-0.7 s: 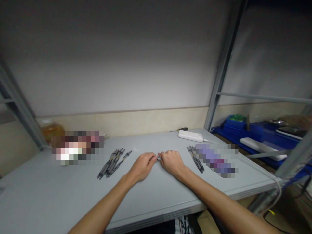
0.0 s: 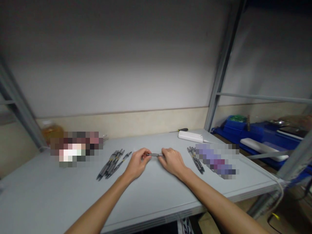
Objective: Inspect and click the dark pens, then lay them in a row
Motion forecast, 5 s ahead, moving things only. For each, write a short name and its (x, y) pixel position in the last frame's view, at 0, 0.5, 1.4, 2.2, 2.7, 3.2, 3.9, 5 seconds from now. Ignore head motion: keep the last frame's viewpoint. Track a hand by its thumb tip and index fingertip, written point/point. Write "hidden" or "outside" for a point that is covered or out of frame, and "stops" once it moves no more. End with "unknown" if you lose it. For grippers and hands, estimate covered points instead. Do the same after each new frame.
dark gray click pen: (156, 155) (154, 150) (155, 147) (154, 145) (154, 146) (155, 150) stops
left hand: (151, 156)/(151, 155) (144, 147)/(143, 155) (141, 145)/(139, 157) (136, 141)/(133, 154) (139, 142)/(135, 155) (143, 147)/(141, 156) stops
right hand: (159, 156)/(162, 156) (160, 153)/(160, 151) (164, 148)/(162, 146) (169, 144)/(168, 142) (165, 146)/(164, 144) (162, 148)/(162, 154) (165, 143)/(164, 155) (162, 148)/(161, 150)

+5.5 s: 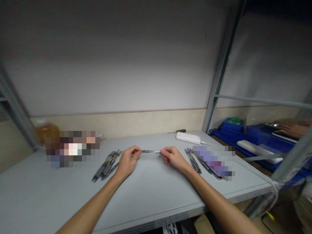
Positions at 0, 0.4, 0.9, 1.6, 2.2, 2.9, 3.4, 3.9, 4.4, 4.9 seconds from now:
dark gray click pen: (153, 151) (154, 151) (157, 152) (158, 152) (172, 146) (169, 144) (170, 147) (175, 154) (188, 161) (191, 160)
left hand: (141, 151)/(142, 153) (143, 152)/(143, 154) (145, 155)/(144, 161) (143, 153)/(144, 159) (148, 154)/(148, 155) (147, 156)/(146, 161) (146, 157)/(145, 162) stops
right hand: (160, 150)/(162, 157) (162, 148)/(163, 153) (160, 151)/(162, 154) (160, 149)/(161, 155) (174, 128)/(170, 135) (171, 123)/(172, 134) (170, 126)/(172, 136) (167, 144)/(165, 144) (177, 155)/(179, 151) (185, 156)/(180, 145)

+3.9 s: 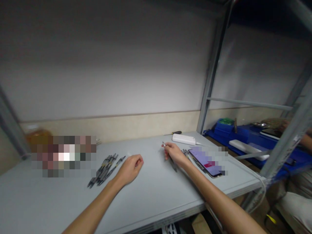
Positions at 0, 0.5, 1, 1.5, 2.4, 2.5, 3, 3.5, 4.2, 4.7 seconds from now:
dark gray click pen: (170, 157) (182, 163) (185, 161) stops
dark gray click pen: (115, 168) (115, 168) (115, 168) (114, 170) (142, 164) (146, 162) (154, 161) (154, 160) (152, 157) (153, 154)
left hand: (143, 162)/(143, 166) (143, 162)/(143, 166) (143, 163)/(143, 166) (138, 162)/(139, 163) (145, 165)/(145, 160) (144, 165)/(144, 162) (143, 160)/(145, 159) (143, 160)/(142, 166) (141, 157)/(141, 164) (140, 155)/(140, 161)
right hand: (163, 147)/(162, 147) (173, 157)/(175, 153) (181, 158)/(176, 148) (179, 157)/(173, 151) (146, 164)/(148, 167) (149, 162)/(150, 164) (155, 160)/(155, 172) (153, 164)/(156, 169) (154, 160)/(153, 156) (158, 152)/(157, 153)

